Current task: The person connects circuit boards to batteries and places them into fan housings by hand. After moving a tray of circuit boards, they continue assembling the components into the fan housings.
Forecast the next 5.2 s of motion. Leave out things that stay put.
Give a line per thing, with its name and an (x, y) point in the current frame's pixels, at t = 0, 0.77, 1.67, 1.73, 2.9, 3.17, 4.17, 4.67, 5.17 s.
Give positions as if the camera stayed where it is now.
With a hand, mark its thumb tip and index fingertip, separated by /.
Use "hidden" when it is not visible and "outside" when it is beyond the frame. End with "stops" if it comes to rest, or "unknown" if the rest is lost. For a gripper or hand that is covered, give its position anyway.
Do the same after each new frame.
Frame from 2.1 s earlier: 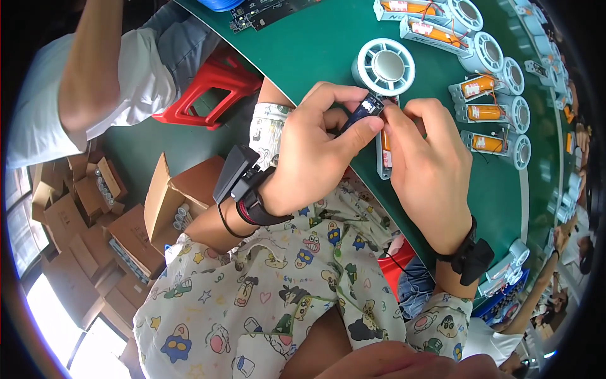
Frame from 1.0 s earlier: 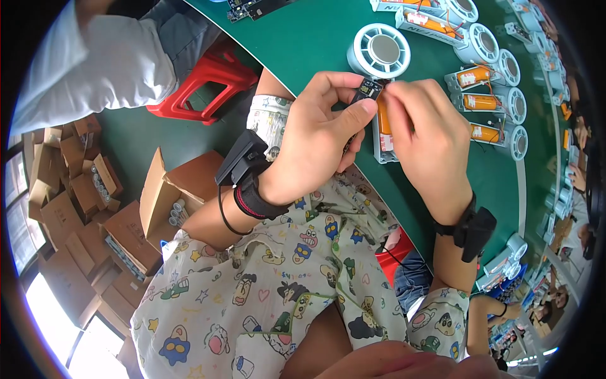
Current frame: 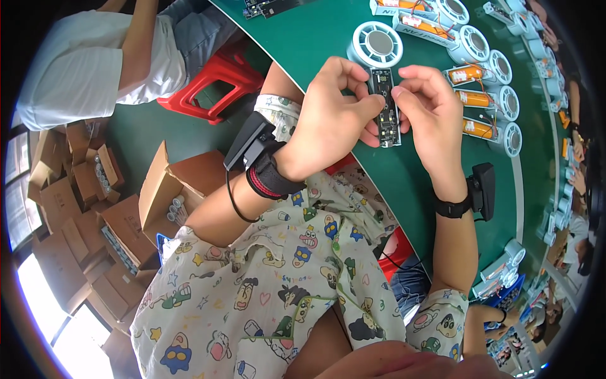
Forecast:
black circuit board: (384, 107) (367, 95) (371, 92) (375, 93) (376, 88) (396, 78) outside stops
light blue fan housing with battery: (381, 81) (375, 74) (375, 70) (378, 70) (378, 66) (392, 63) outside stops
light blue fan housing with battery: (491, 133) (491, 133) (491, 133) (491, 133) (491, 133) (491, 133) (469, 153) (402, 115) (402, 115)
black circuit board: hidden hidden hidden hidden hidden hidden (405, 104) (358, 86) (337, 92)
left hand: (382, 98)/(363, 81) (360, 95)/(355, 74) (369, 98)/(361, 74) (371, 97)/(361, 72) (372, 73)/(355, 59) (372, 65)/(367, 50) (399, 116)/(402, 97) (384, 106)/(364, 72) (369, 109)/(359, 96)
right hand: (398, 87)/(393, 75) (399, 120)/(389, 85) (396, 102)/(383, 72) (397, 98)/(387, 71) (385, 90)/(388, 82) (384, 95)/(403, 91) (482, 152)/(503, 136) (406, 125)/(424, 98) (374, 125)/(382, 113)

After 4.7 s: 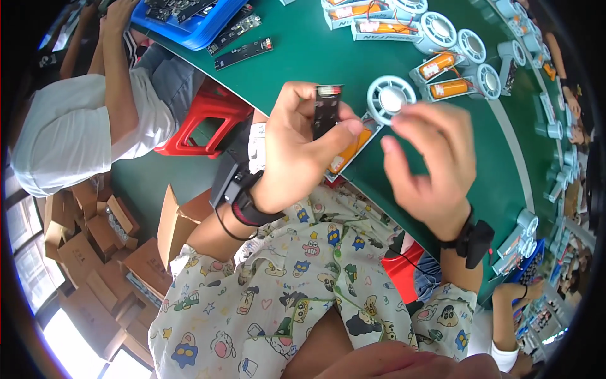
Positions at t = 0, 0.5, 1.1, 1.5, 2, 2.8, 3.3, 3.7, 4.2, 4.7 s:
black circuit board: (326, 112) (309, 122) (345, 135) (343, 136) (348, 138) (333, 135) (344, 129) (340, 126) (347, 126) (355, 127)
light blue fan housing with battery: hidden hidden hidden hidden hidden hidden hidden (539, 109) (545, 121) (495, 144)
light blue fan housing with battery: hidden hidden hidden hidden hidden hidden (553, 131) (553, 131) (552, 133) (508, 127)
left hand: (354, 124)/(329, 97) (342, 130)/(330, 119) (353, 145)/(357, 110) (360, 146)/(354, 132) (358, 148)/(349, 157) (350, 157)/(354, 140) (358, 142)/(358, 121) (360, 139)/(356, 117) (362, 137)/(362, 117) (370, 135)/(369, 113)
right hand: (381, 136)/(388, 109) (350, 143)/(354, 132) (369, 133)/(370, 123) (371, 134)/(373, 125) (373, 140)/(371, 126) (383, 142)/(389, 131) (505, 44)/(516, 33) (546, 88)/(545, 97) (548, 110)/(545, 119) (490, 131)/(494, 149)

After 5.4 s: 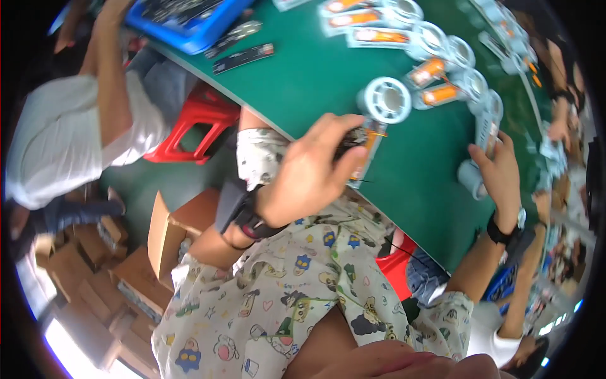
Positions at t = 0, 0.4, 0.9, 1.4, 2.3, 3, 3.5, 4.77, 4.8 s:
black circuit board: (350, 141) (344, 139) (346, 139) (343, 144) (360, 153) (351, 153) (354, 155) (353, 148) (354, 148)
left hand: (364, 150)/(365, 117) (353, 148)/(355, 123) (345, 143)/(356, 126) (352, 155)/(357, 122) (355, 161)/(370, 132) (347, 165)/(357, 130) (350, 164)/(362, 132) (355, 162)/(373, 134) (355, 162)/(373, 133)
right hand: (472, 150)/(483, 151) (480, 147)/(491, 142) (366, 160)/(363, 153) (377, 144)/(378, 138) (380, 155)/(379, 148) (370, 139)/(370, 120) (372, 135)/(375, 119) (379, 148)/(382, 140) (379, 147)/(383, 140)

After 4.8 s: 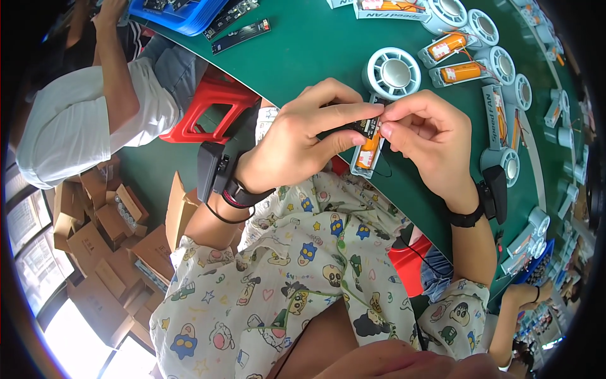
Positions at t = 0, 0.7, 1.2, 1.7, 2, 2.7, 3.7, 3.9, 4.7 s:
light blue fan housing with battery: (381, 109) (381, 109) (381, 109) (381, 109) (381, 109) (381, 109) (388, 126) (391, 119) (405, 121)
black circuit board: (356, 128) (344, 125) (352, 124) (365, 114) (352, 107) (348, 107) (384, 195) (398, 190) (435, 231)
left hand: (358, 144)/(377, 112) (352, 137)/(378, 113) (359, 132)/(376, 99) (377, 130)/(381, 102) (376, 124)/(371, 107) (378, 118)/(373, 102) (389, 122)/(376, 100) (391, 114)/(372, 94) (401, 119)/(385, 108)
right hand: (384, 127)/(387, 119) (384, 135)/(398, 131) (402, 116)/(405, 108) (394, 111)/(396, 103) (401, 116)/(397, 102) (410, 117)/(404, 102) (415, 113)/(410, 98) (399, 105)/(398, 97) (396, 94)/(396, 95)

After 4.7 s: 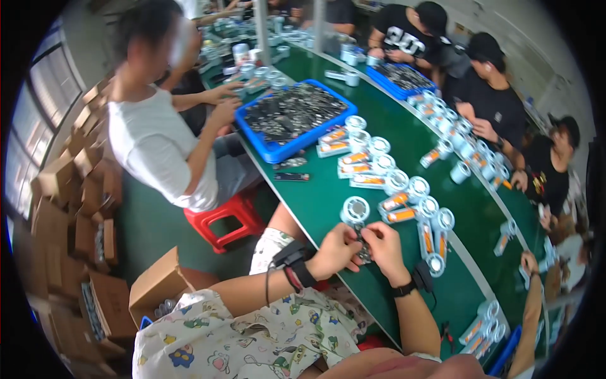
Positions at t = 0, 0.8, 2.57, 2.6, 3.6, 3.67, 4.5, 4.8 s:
light blue fan housing with battery: (359, 227) (366, 228) (490, 153) stops
black circuit board: (364, 246) (379, 243) (482, 157) stops
light blue fan housing with battery: (437, 153) (437, 153) (437, 153) (434, 117) (402, 104) (399, 103) (381, 96) (394, 87)
light blue fan housing with battery: (462, 171) (462, 171) (462, 171) (462, 171) (423, 122) (419, 119) (398, 108) (408, 100)
left hand: (363, 244)/(355, 238) (357, 246)/(343, 246) (425, 142)/(422, 133) (420, 130)/(416, 119) (400, 124)/(388, 112) (396, 119)/(384, 111) (377, 113)/(368, 105) (392, 105)/(382, 100)

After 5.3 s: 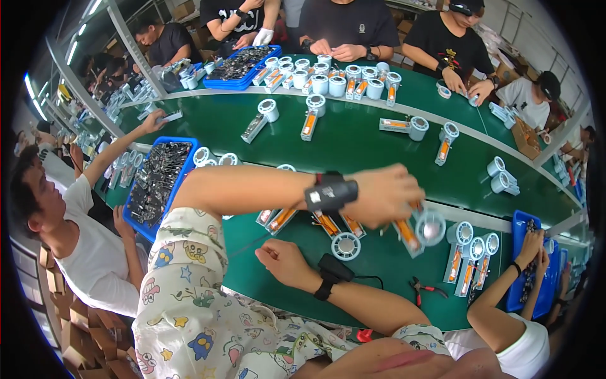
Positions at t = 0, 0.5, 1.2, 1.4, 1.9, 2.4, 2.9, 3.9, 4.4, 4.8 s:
light blue fan housing with battery: (403, 227) (386, 247) (390, 237) stops
light blue fan housing with battery: (425, 220) (407, 241) (425, 216) (425, 221) (425, 231) (418, 235) (409, 240) stops
light blue fan housing with battery: (312, 116) (312, 116) (312, 116) (312, 116) (312, 116) (312, 116) (255, 113) (320, 101) (353, 105) (336, 99)
light blue fan housing with battery: (405, 127) (405, 127) (405, 127) (405, 127) (405, 127) (405, 127) (405, 127) (419, 118) (479, 150) (468, 140)
light blue fan housing with battery: (446, 142) (446, 142) (446, 142) (446, 142) (446, 142) (446, 142) (446, 142) (446, 142) (449, 143) (432, 132)
left hand: (385, 218)/(397, 213) (371, 245)/(385, 237) (403, 245)/(419, 232) (398, 254)/(417, 240) (420, 275)/(422, 259) (418, 269)/(415, 256) (258, 121)/(249, 119) (316, 130)/(313, 105) (370, 130)/(341, 107) (350, 132)/(326, 109)
right hand: (258, 252)/(264, 257) (254, 252)/(261, 256) (254, 252)/(262, 256) (254, 252)/(263, 256) (257, 252)/(264, 256) (269, 259)/(274, 258) (268, 268)/(274, 269) (259, 266)/(264, 270) (256, 266)/(261, 271) (264, 259)/(271, 264)

